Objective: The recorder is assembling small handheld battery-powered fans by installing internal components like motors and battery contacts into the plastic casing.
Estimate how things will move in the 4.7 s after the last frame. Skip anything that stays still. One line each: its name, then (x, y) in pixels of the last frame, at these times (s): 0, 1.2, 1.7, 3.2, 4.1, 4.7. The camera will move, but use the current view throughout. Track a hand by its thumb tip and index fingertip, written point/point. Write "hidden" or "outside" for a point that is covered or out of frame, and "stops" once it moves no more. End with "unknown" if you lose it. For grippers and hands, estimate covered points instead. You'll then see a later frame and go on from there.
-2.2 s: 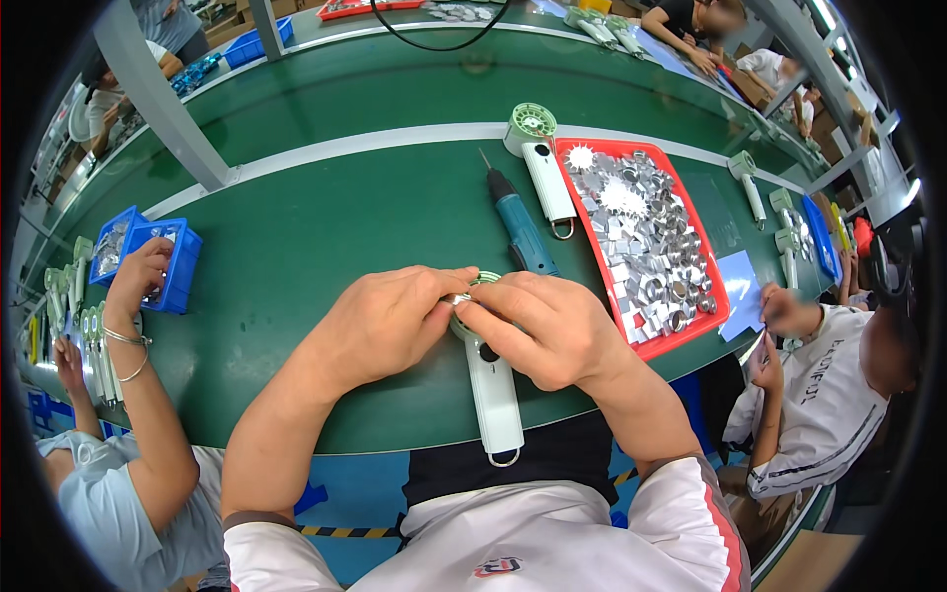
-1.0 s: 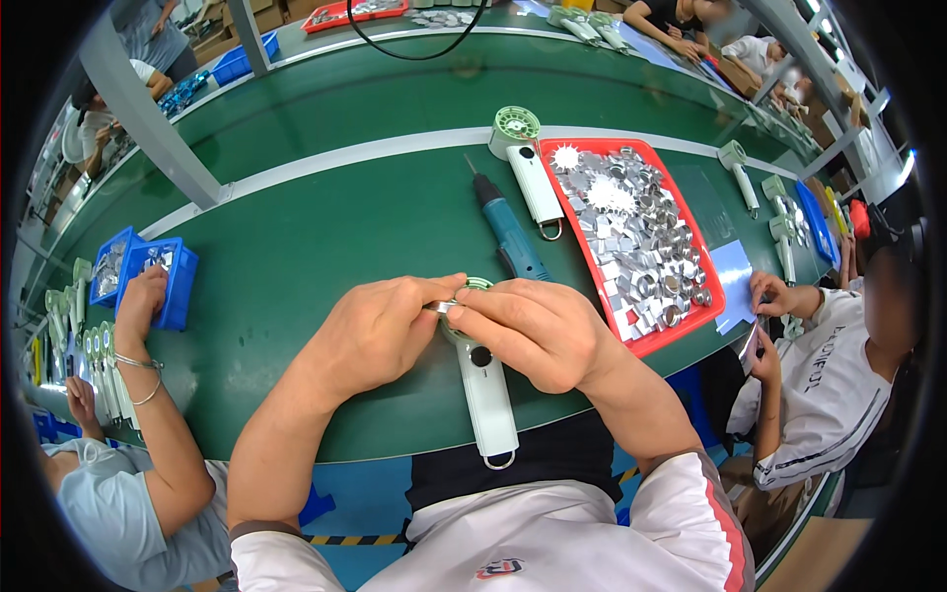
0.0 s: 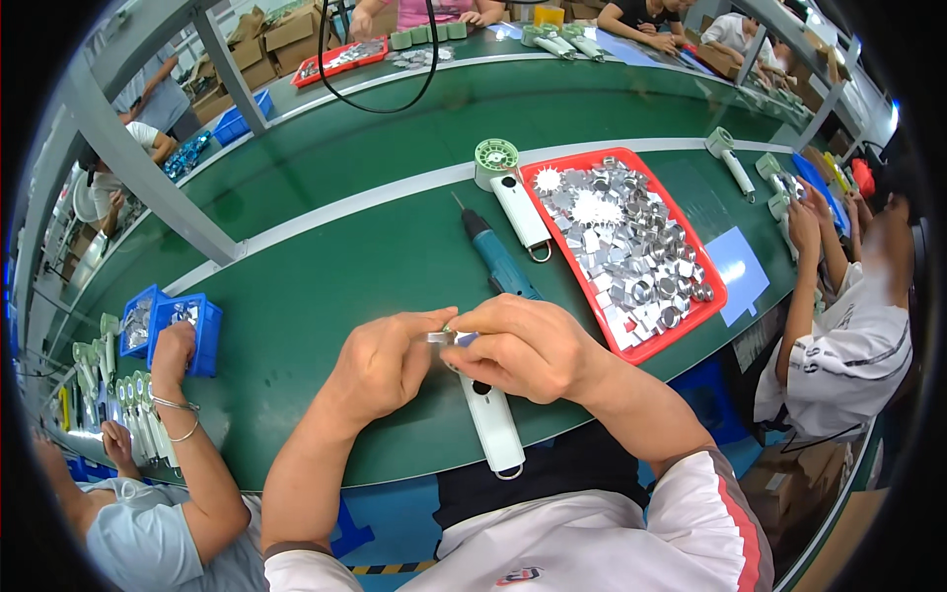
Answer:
round silver metal cap: (441, 337) (287, 189) (350, 159) (389, 184) (348, 183) (366, 191)
left hand: (421, 339)/(433, 322) (287, 207)/(231, 109) (334, 177)/(317, 99) (363, 196)/(377, 122) (337, 190)/(316, 126) (350, 199)/(348, 131)
right hand: (454, 353)/(473, 343) (376, 239)/(329, 174) (410, 197)/(375, 138) (440, 200)/(412, 174) (439, 218)/(426, 198) (456, 221)/(426, 191)

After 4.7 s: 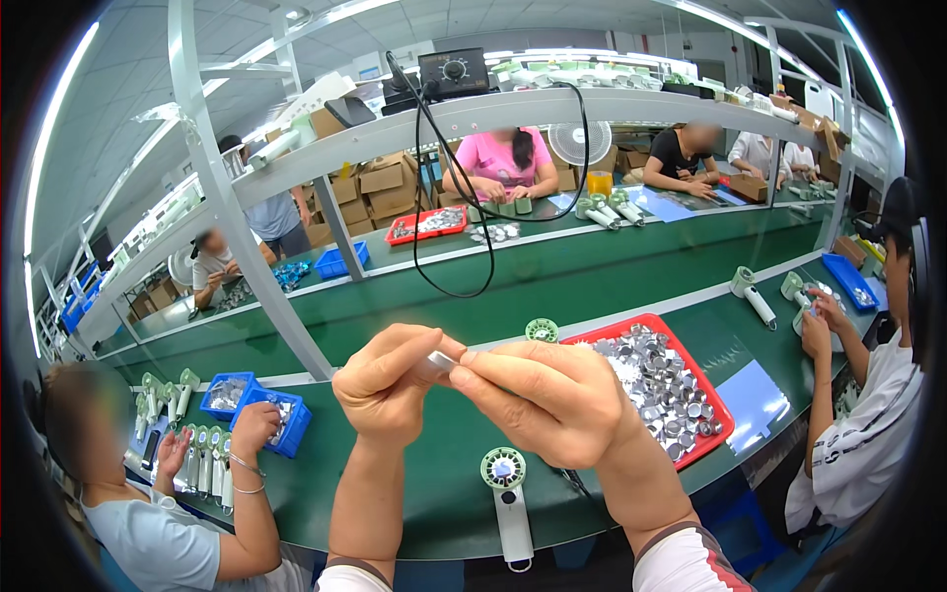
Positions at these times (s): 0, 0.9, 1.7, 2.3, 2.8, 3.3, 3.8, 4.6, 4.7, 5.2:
left hand: (433, 362)/(436, 334) (433, 365)/(437, 335) (431, 359)/(435, 343) (429, 359)/(425, 342) (431, 360)/(427, 346) (436, 358)/(430, 345) (422, 356)/(419, 342) (429, 360)/(429, 351) (431, 362)/(432, 353) (439, 350)/(445, 336)
right hand: (484, 382)/(466, 369) (481, 382)/(465, 366) (473, 384)/(463, 370) (471, 388)/(458, 378) (464, 383)/(466, 372) (465, 377)/(477, 361) (462, 386)/(468, 384) (460, 392)/(470, 394) (461, 393)/(471, 392) (475, 392)/(464, 387)

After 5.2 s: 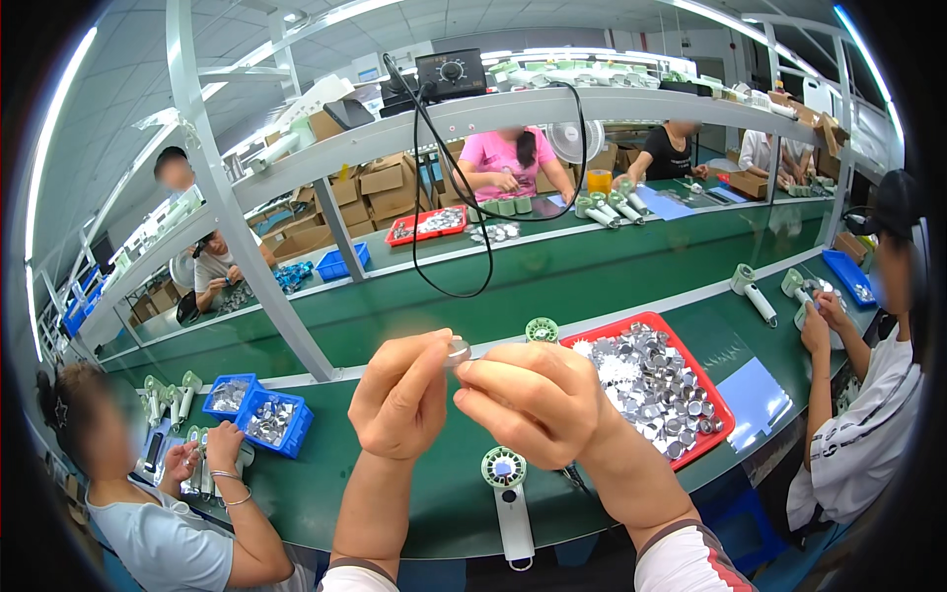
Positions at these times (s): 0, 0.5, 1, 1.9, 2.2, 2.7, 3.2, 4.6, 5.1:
round silver metal cap: (456, 352) (466, 354) (465, 355) (466, 355) (465, 355) (461, 359) (441, 362) (421, 377) (433, 377)
left hand: (438, 350)/(444, 337) (446, 354)/(456, 342) (445, 361)/(456, 343) (445, 363)/(456, 345) (444, 363)/(456, 346) (440, 363)/(450, 351) (419, 360)/(422, 349) (418, 369)/(411, 357) (431, 380)/(412, 360)
right hand: (474, 392)/(462, 387) (483, 386)/(468, 378) (482, 387)/(471, 380) (480, 393)/(469, 388) (481, 390)/(472, 388) (475, 383)/(476, 383) (469, 396)/(469, 398) (455, 405)/(426, 387) (451, 446)/(430, 429)

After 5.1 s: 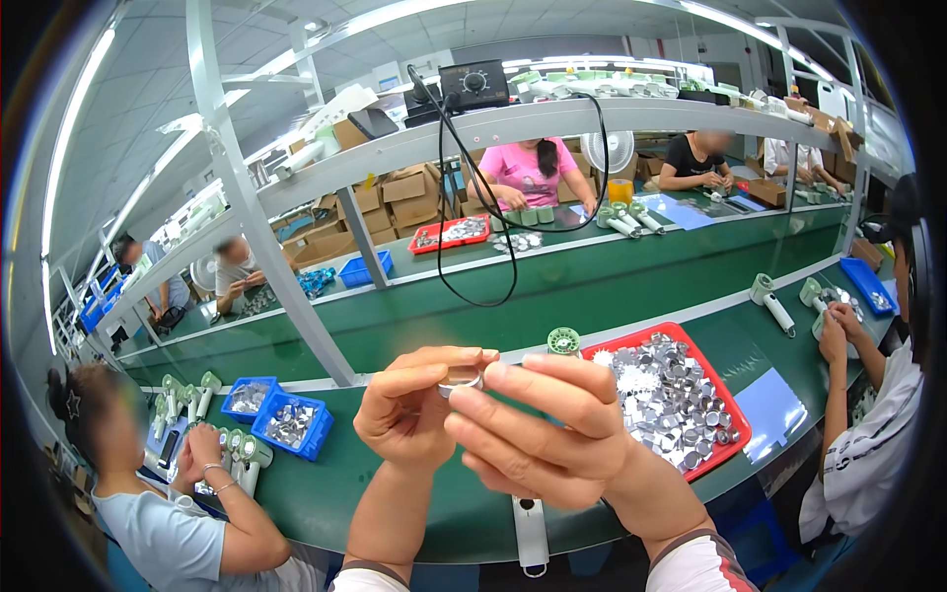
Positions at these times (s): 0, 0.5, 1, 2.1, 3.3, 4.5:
round silver metal cap: (460, 383) (462, 377) (412, 382) (519, 416) (531, 467) (526, 470)
left hand: (458, 386)/(440, 366) (450, 373)/(439, 362) (407, 370)/(401, 361) (503, 411)/(509, 404) (520, 508)/(531, 435) (522, 505)/(527, 434)
right hand: (475, 451)/(455, 434) (485, 456)/(464, 450) (490, 435)/(453, 433) (530, 428)/(508, 410) (538, 479)/(526, 456) (536, 482)/(520, 462)

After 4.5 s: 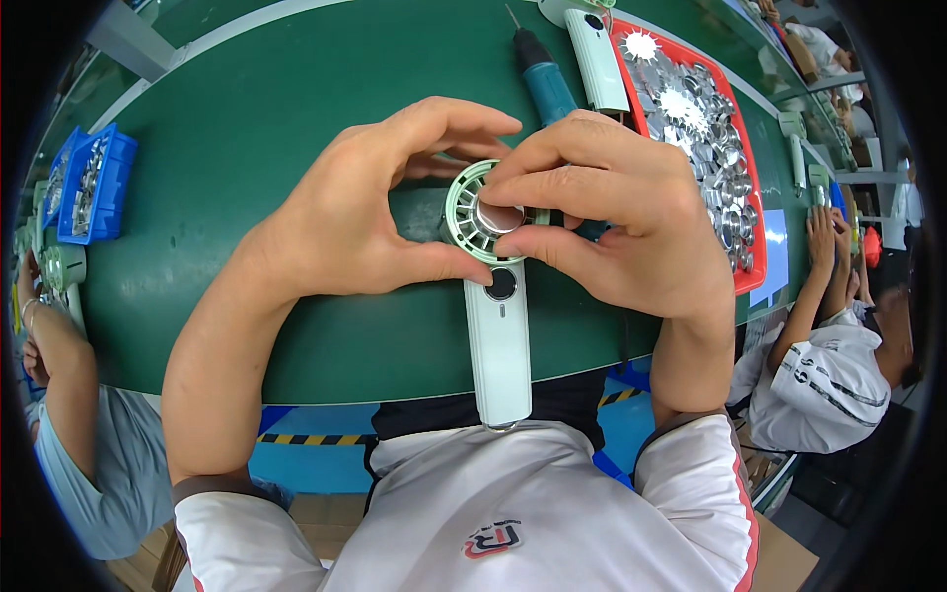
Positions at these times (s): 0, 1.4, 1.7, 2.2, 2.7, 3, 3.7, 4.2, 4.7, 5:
round silver metal cap: (500, 212) (476, 210) (463, 209) (478, 212) (499, 212) stops
left hand: (477, 282)/(507, 125) (443, 266)/(491, 214) (435, 268)/(474, 215) (438, 260)/(485, 214) (442, 253)/(479, 181) (449, 264)/(493, 195) (468, 255)/(509, 211) (465, 253)/(517, 209) stops
right hand: (514, 237)/(494, 192) (557, 202)/(530, 187) (560, 189)/(558, 182) (490, 236)/(490, 202) (513, 240)/(500, 186) (519, 243)/(504, 186) (518, 242)/(506, 185) (513, 240)/(502, 185) (514, 238)/(502, 186) (515, 232)/(501, 184)

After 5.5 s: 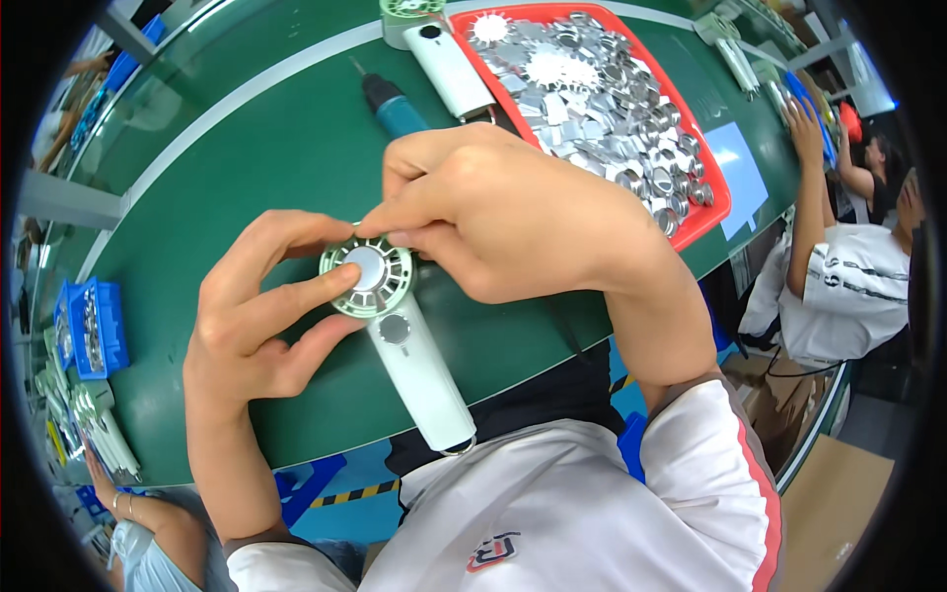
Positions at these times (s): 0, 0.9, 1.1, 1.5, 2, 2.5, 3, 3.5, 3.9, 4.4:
round silver metal cap: (363, 268) (370, 269) (374, 267) (374, 265) (380, 262) (379, 252) (380, 256) (390, 233) (321, 126) hidden
white and green handheld fan: (401, 343) (401, 343) (401, 343) (401, 343) (401, 343) (401, 343) (410, 338) (406, 334) (353, 221) (296, 18)
left hand: (357, 317)/(362, 266) (358, 316)/(363, 264) (365, 320)/(367, 267) (370, 322)/(369, 263) (376, 321)/(379, 268) (385, 315)/(376, 257) (393, 319)/(376, 262) (382, 302)/(363, 226) (223, 238)/(192, 175) (301, 289)/(277, 214)
right hand: (408, 234)/(368, 231) (385, 276)/(367, 254) (388, 269)/(368, 247) (391, 258)/(375, 240) (401, 261)/(387, 242) (436, 339)/(465, 297) (404, 372)/(460, 335) (412, 354)/(459, 325) (361, 269)/(424, 235) (290, 37)/(321, 18)

